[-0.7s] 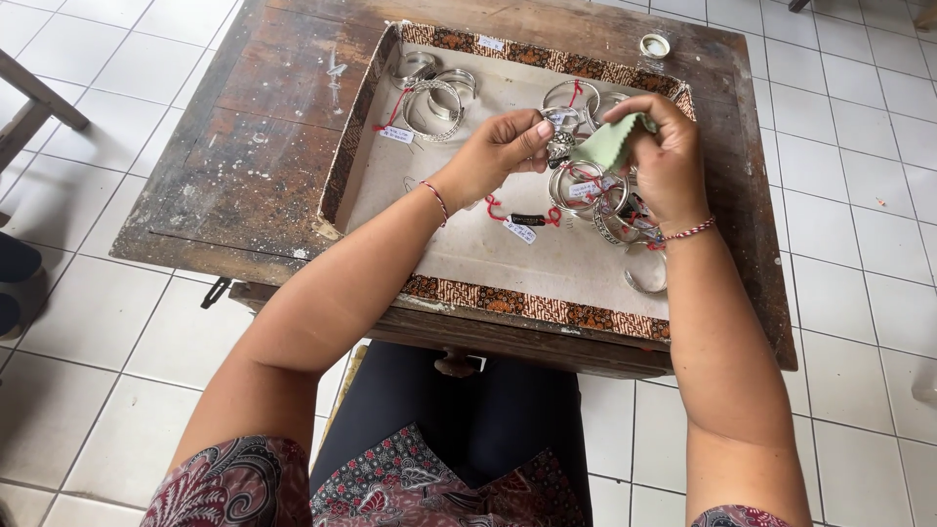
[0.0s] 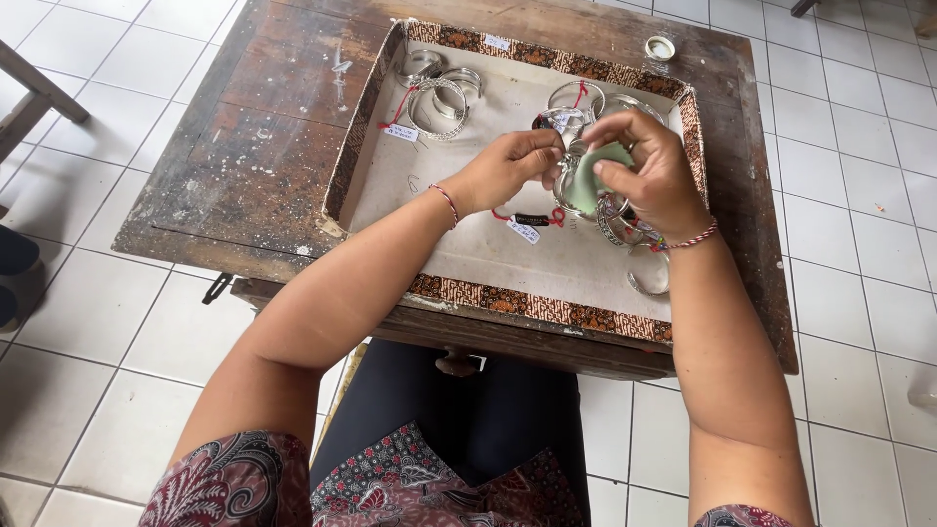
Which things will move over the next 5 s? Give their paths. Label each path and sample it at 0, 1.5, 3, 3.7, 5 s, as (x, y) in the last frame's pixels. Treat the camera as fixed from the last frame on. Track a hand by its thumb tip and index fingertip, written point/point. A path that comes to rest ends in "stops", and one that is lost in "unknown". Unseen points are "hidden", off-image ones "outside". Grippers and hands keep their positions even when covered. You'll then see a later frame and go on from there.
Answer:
green polishing cloth: (594, 176) (569, 179) stops
left hand: (561, 151)/(565, 168) (561, 155)/(553, 168) (553, 128)/(551, 150) (551, 128)/(548, 150) (554, 120)/(551, 145)
right hand: (594, 168)/(586, 134) (562, 165)/(576, 176) (570, 156)/(570, 169) (572, 159)/(576, 179) (577, 152)/(576, 169)

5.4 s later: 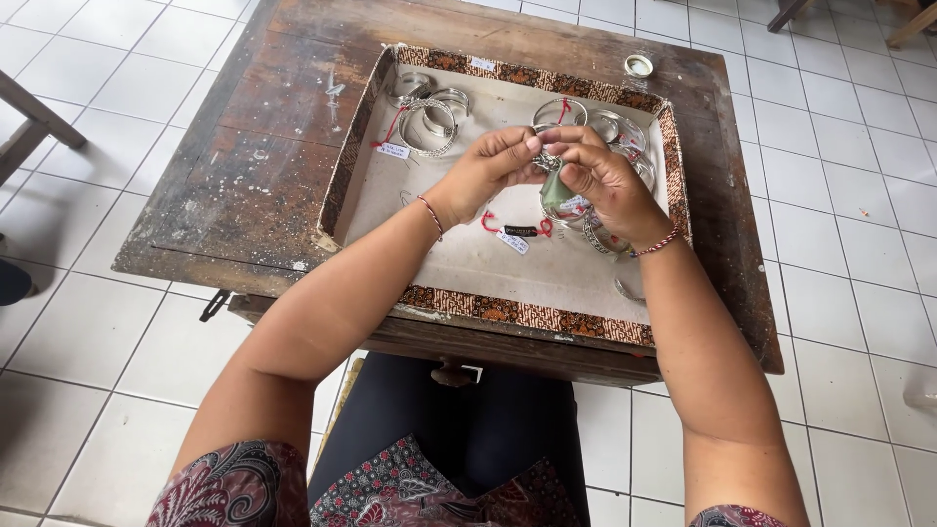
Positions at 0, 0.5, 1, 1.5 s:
left hand: (538, 140)/(534, 160) (550, 143)/(546, 164) (539, 146)/(543, 161) (552, 153)/(535, 174)

